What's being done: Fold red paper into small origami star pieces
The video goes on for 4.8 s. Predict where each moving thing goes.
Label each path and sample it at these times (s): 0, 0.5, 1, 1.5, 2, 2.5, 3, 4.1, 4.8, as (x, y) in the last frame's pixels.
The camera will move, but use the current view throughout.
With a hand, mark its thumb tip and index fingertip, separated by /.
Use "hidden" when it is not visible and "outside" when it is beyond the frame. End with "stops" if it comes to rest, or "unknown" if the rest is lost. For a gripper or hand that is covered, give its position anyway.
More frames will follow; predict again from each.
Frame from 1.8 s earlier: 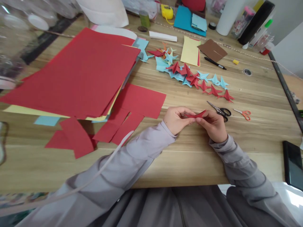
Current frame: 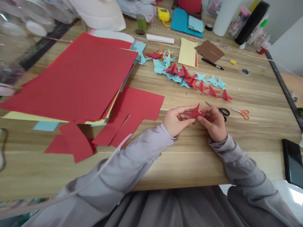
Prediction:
left hand: (199, 121)/(196, 108) (195, 119)/(195, 116) (197, 117)/(195, 115) (198, 119)/(195, 117) (198, 119)/(194, 117) (198, 120)/(195, 117) (196, 121)/(195, 118) (195, 118)/(195, 115) (193, 113)/(193, 111)
right hand: (197, 117)/(201, 113) (194, 120)/(197, 114) (195, 119)/(198, 118) (195, 121)/(198, 117) (195, 121)/(198, 120) (196, 121)/(199, 121) (197, 121)/(199, 121) (198, 118)/(203, 118) (199, 116)/(203, 115)

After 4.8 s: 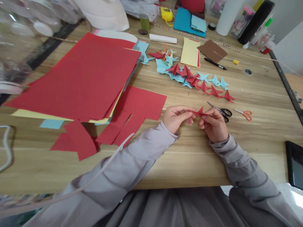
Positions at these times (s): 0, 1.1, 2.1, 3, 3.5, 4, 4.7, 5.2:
small red folded origami piece: (200, 113) (200, 113) (201, 112) (198, 117) (196, 118) (197, 120) (198, 119) (199, 115)
left hand: (195, 113)/(195, 111) (193, 114)/(196, 111) (192, 112)/(194, 111) (202, 120)/(199, 120) (200, 121)/(198, 121) (202, 123)/(197, 127) (201, 121)/(196, 124) (199, 120)/(198, 115)
right hand: (201, 116)/(205, 116) (201, 117)/(205, 117) (203, 117)/(206, 116) (199, 121)/(199, 119) (199, 120)/(200, 122) (199, 121)/(203, 127) (200, 117)/(201, 124) (201, 115)/(200, 122)

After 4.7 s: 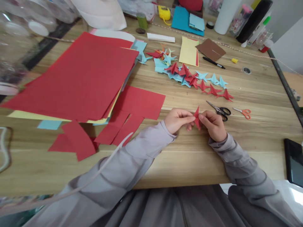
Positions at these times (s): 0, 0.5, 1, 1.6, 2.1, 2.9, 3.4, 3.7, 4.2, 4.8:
left hand: (200, 120)/(195, 123) (198, 119)/(197, 114) (198, 117)/(195, 118) (196, 114)/(195, 118) (201, 117)/(196, 119) (200, 114)/(195, 119) (199, 113)/(195, 119) (199, 112)/(194, 116) (198, 112)/(194, 116) (196, 108)/(194, 117)

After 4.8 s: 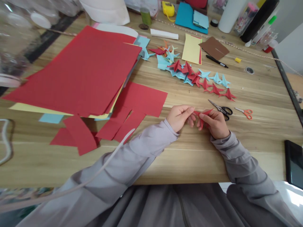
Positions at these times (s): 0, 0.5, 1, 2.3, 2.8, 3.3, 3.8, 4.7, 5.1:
left hand: (199, 106)/(195, 116) (202, 115)/(196, 116) (198, 109)/(196, 113) (200, 110)/(194, 113) (200, 114)/(196, 116) (198, 107)/(196, 111) (200, 115)/(198, 111) (200, 120)/(197, 121) (199, 124)/(196, 124)
right hand: (199, 115)/(198, 119) (197, 116)/(197, 121) (199, 114)/(198, 118) (201, 111)/(198, 118) (198, 117)/(198, 121) (200, 113)/(201, 119) (199, 116)/(199, 118) (200, 117)/(201, 125) (196, 119)/(200, 129)

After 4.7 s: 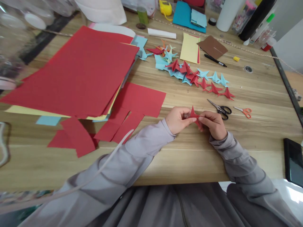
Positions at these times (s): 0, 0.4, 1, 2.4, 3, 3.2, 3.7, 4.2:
left hand: (199, 120)/(196, 121) (198, 123)/(195, 124) (201, 120)/(195, 122) (202, 122)/(198, 121) (204, 121)/(196, 122) (205, 121)/(196, 122) (201, 120)/(196, 123) (202, 116)/(189, 121)
right hand: (198, 117)/(200, 124) (194, 119)/(199, 129) (197, 116)/(201, 127) (198, 115)/(200, 128) (194, 120)/(199, 129) (194, 121)/(201, 129) (197, 116)/(200, 126) (200, 113)/(202, 125)

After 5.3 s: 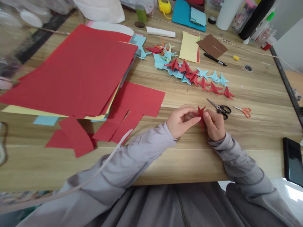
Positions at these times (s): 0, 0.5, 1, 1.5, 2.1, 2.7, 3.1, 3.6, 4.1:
small red folded origami piece: (201, 113) (193, 109) (197, 113) (198, 113) (198, 115) (198, 116) (196, 119) stops
left hand: (203, 119)/(200, 117) (196, 114)/(191, 110) (200, 119)/(197, 112) (200, 116)/(196, 112) (199, 119)/(197, 113) (199, 118)/(197, 113) (198, 119)/(196, 116) (201, 121)/(197, 114) (200, 122)/(196, 116)
right hand: (204, 113)/(203, 124) (210, 109)/(205, 121) (197, 116)/(198, 117) (196, 117)/(198, 116) (197, 119)/(200, 117) (199, 117)/(202, 117) (198, 119)/(201, 119) (200, 121)/(197, 124) (197, 119)/(196, 119)

